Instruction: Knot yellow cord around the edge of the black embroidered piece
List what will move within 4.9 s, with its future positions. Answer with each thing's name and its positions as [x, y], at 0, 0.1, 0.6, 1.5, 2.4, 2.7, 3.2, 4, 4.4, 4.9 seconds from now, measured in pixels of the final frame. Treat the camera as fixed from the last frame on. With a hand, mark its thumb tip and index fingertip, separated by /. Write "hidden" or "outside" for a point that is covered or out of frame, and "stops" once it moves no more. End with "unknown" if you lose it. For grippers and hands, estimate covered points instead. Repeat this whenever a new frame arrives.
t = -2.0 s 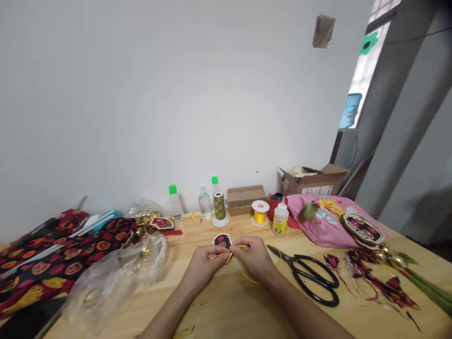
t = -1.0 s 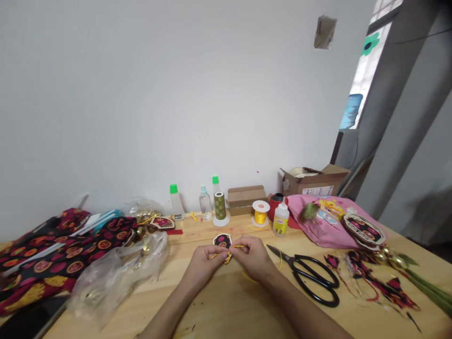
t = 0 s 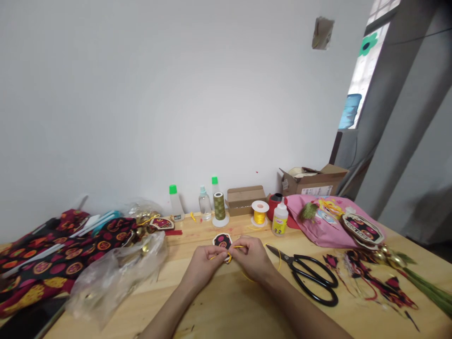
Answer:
left hand: [229, 253]/[231, 255] [229, 253]/[232, 255] [230, 254]/[232, 254] [228, 257]/[233, 269] [229, 255]/[235, 257] [230, 257]/[236, 265] [229, 254]/[233, 259] [228, 257]/[231, 262] [227, 259]/[233, 264] [229, 262]/[234, 267]
right hand: [233, 249]/[229, 253] [234, 249]/[229, 253] [234, 249]/[229, 252] [233, 249]/[229, 254] [232, 247]/[231, 256] [234, 246]/[233, 257] [232, 251]/[231, 259] [234, 247]/[235, 257] stops

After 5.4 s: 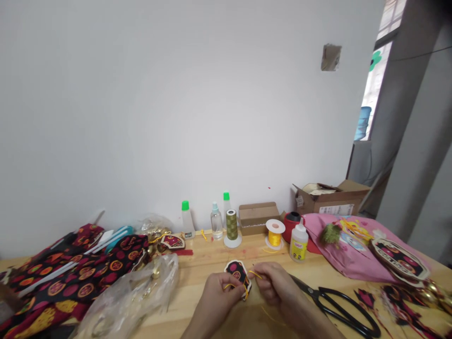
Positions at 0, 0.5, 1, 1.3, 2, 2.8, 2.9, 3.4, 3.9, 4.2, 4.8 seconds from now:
black embroidered piece with cream border: [237, 275] [234, 269] [236, 269] [236, 271] [235, 265] [252, 254] [253, 252] [253, 261] [246, 258] [249, 262] [247, 269]
yellow cord: [246, 286] [241, 281] [239, 280] [246, 281] [240, 276] [244, 277] [243, 276] [243, 278] [232, 271] [239, 272] [236, 277]
left hand: [244, 286]/[246, 293] [243, 281]/[247, 286] [247, 280]/[251, 288] [247, 281]/[252, 290] [237, 272]/[236, 277] [240, 281]/[239, 287] [239, 282]/[240, 287] [240, 277]/[239, 282] [230, 266]/[230, 267] [236, 271]/[238, 275] [237, 274]/[237, 284]
right hand: [256, 269]/[252, 278] [247, 289]/[238, 277] [240, 289]/[234, 278] [248, 272]/[239, 269] [248, 283]/[246, 292] [253, 268]/[246, 264] [254, 268]/[247, 264] [253, 270]/[244, 265] [255, 275]/[253, 286] [260, 273]/[250, 269] [242, 290]/[233, 268]

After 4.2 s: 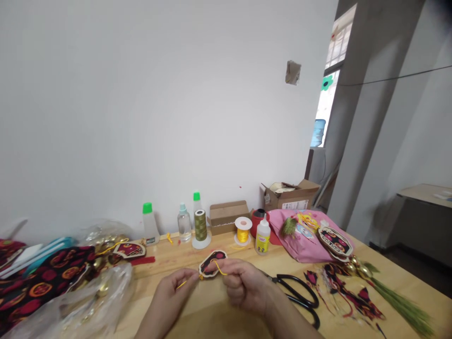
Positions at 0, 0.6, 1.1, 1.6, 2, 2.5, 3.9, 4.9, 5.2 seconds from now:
black embroidered piece with cream border: [213, 263] [211, 270] [214, 265] [215, 266] [210, 268] [213, 272] [213, 267] stops
yellow cord: [202, 275] [199, 281] [201, 276] [204, 275] [200, 281] [208, 289] [209, 281] stops
left hand: [200, 274]/[202, 278] [200, 277]/[201, 288] [201, 272]/[201, 282] [205, 274]/[206, 289] [200, 276]/[202, 286] [207, 284]/[210, 296] [209, 278]/[211, 290] [209, 280]/[212, 281] [208, 281]/[209, 272]
right hand: [223, 273]/[213, 270] [204, 293]/[197, 272] [206, 279]/[194, 273] [206, 283]/[196, 280] [214, 270]/[208, 280] [225, 256]/[223, 259] [208, 283]/[205, 287] [211, 283]/[209, 284] [212, 283]/[209, 286]

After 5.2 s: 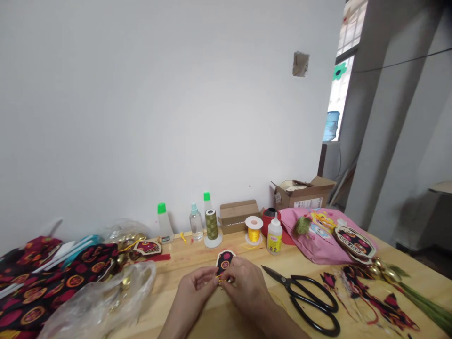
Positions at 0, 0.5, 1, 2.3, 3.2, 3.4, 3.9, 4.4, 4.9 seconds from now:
left hand: [221, 278]/[221, 270] [223, 280]/[221, 262] [221, 282]/[220, 267] [223, 285]/[225, 291] [224, 282]/[232, 282] [220, 279]/[225, 285] [223, 277]/[225, 285] [222, 277]/[227, 282] [224, 279]/[228, 280]
right hand: [225, 280]/[222, 283] [220, 280]/[218, 287] [293, 250]/[286, 284] [245, 271]/[242, 277] [232, 277]/[225, 280] [226, 277]/[220, 279] [225, 276]/[224, 277] [226, 270]/[220, 273] [227, 270]/[220, 275]

